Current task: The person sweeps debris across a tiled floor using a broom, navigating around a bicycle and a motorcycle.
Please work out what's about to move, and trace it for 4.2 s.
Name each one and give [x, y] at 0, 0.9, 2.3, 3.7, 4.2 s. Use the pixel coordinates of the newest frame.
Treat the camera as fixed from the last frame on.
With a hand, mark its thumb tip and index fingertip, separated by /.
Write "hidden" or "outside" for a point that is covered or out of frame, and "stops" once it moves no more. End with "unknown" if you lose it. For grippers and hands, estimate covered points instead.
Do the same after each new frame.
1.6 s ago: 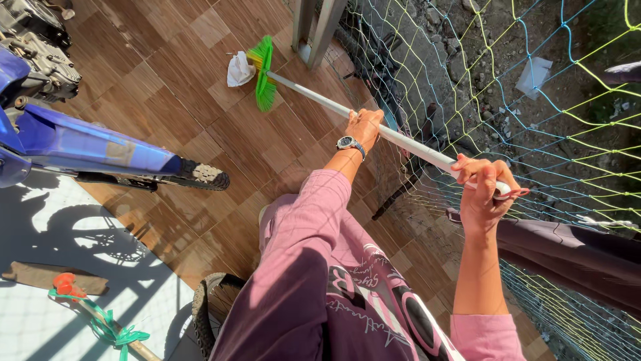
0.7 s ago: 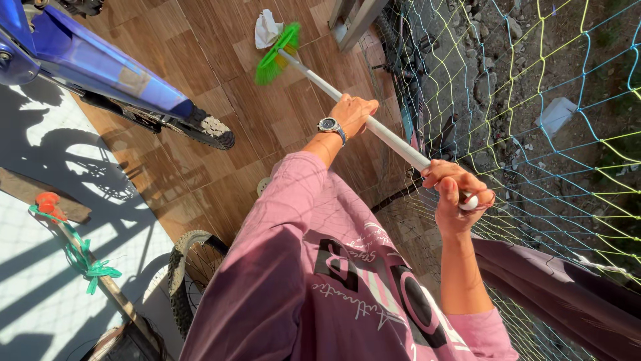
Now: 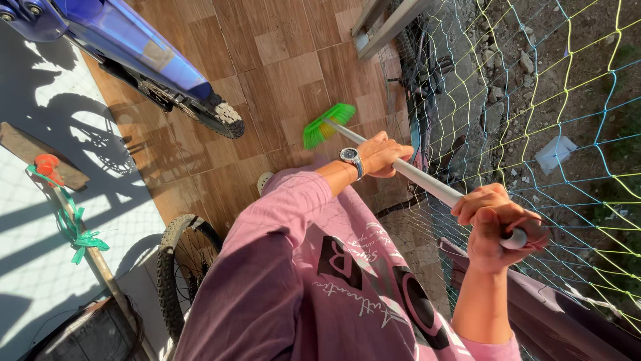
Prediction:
green broom with white handle: [359, 139] [375, 157] outside outside outside
left hand: [393, 168]/[400, 164] [418, 166]/[428, 164] outside outside outside
right hand: [484, 207]/[483, 223] [514, 155]/[521, 172] outside outside outside

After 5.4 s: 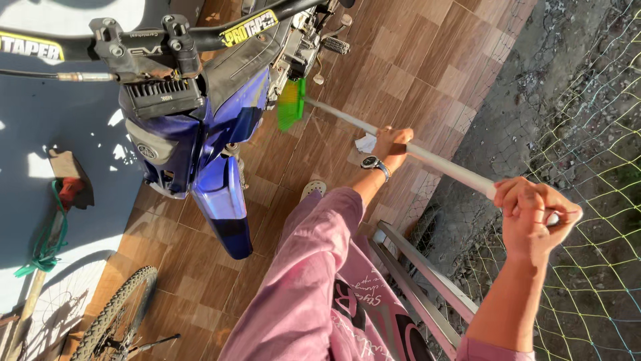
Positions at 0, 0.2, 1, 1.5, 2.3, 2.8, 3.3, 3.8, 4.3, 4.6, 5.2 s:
green broom with white handle: [367, 127] [394, 106] [384, 140] [376, 193] [421, 158] outside [420, 168] [451, 264] [452, 129] [470, 187] [468, 202]
crumpled white paper: [366, 143] [366, 143] [366, 143] [366, 143] [366, 143] [366, 143] [448, 116] [418, 19] stops
left hand: [404, 142]/[405, 141] [431, 127]/[429, 129] [415, 163]/[417, 163] [419, 217]/[423, 220] [428, 175]/[426, 168] [408, 339]/[406, 340] [396, 202]/[405, 205] [417, 306]/[427, 310] [415, 168]/[415, 166] [442, 235]/[438, 234] [412, 238]/[424, 240]
right hand: [522, 185]/[520, 213] [525, 196]/[524, 224] [502, 222]/[506, 249] [633, 314]/[612, 332] [452, 304]/[470, 321] outside [454, 323]/[457, 346] outside [473, 254]/[459, 270] outside [562, 352]/[516, 350]

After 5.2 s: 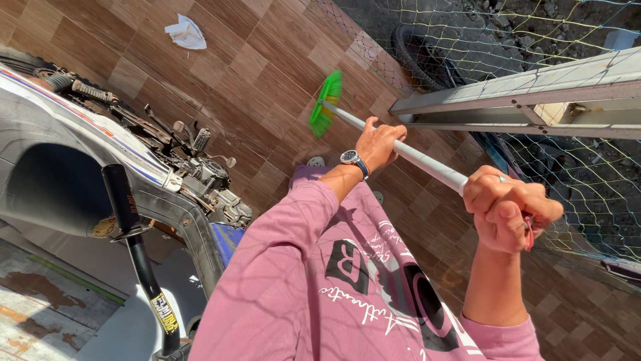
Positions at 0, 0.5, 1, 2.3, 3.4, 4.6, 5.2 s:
green broom with white handle: [359, 123] [351, 104] [373, 102] outside outside [160, 25] outside
left hand: [393, 149]/[398, 141] [401, 123]/[401, 115] [415, 111]/[425, 102] outside outside outside outside
right hand: [495, 208]/[490, 217] [564, 171]/[570, 197] [452, 64]/[490, 103] outside outside outside outside

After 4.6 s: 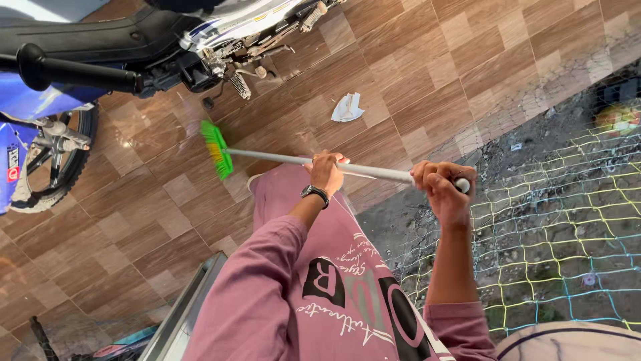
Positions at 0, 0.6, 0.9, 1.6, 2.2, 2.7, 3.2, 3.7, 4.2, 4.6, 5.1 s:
green broom with white handle: [301, 160] [406, 120] [316, 156] [394, 128] [396, 158] [362, 180] [435, 138] [392, 99] [488, 7] [397, 11] outside
left hand: [345, 164]/[350, 161] [462, 146]/[465, 142] [364, 154]/[366, 152] [451, 153]/[455, 152] [436, 171]/[443, 162] [412, 188]/[417, 185] [469, 162]/[473, 159] [430, 122]/[434, 122] [500, 70]/[499, 69] [424, 75]/[433, 73] [498, 31]/[492, 34]
right hand: [436, 178]/[447, 192] [586, 202]/[603, 223] [490, 177]/[499, 186] [609, 225]/[606, 237] [529, 209]/[544, 228] [553, 196]/[564, 214] [555, 203]/[565, 226] [587, 154]/[580, 156] [564, 99]/[575, 124] [610, 23]/[600, 53] outside/[587, 12]

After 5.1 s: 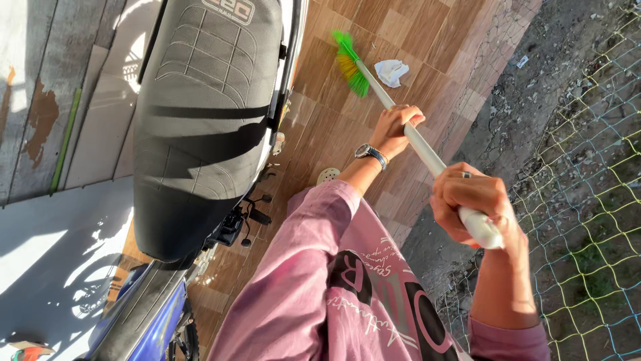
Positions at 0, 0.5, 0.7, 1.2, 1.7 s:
green broom with white handle: [386, 99] [372, 179] [411, 151] [460, 256] [422, 268]
left hand: [423, 120]/[420, 120] [411, 188]/[416, 191] [424, 168]/[429, 168] [484, 290]/[487, 287] [411, 285]/[418, 288]
right hand: [456, 200]/[478, 214] [526, 222]/[543, 241] [487, 235]/[504, 252] outside outside

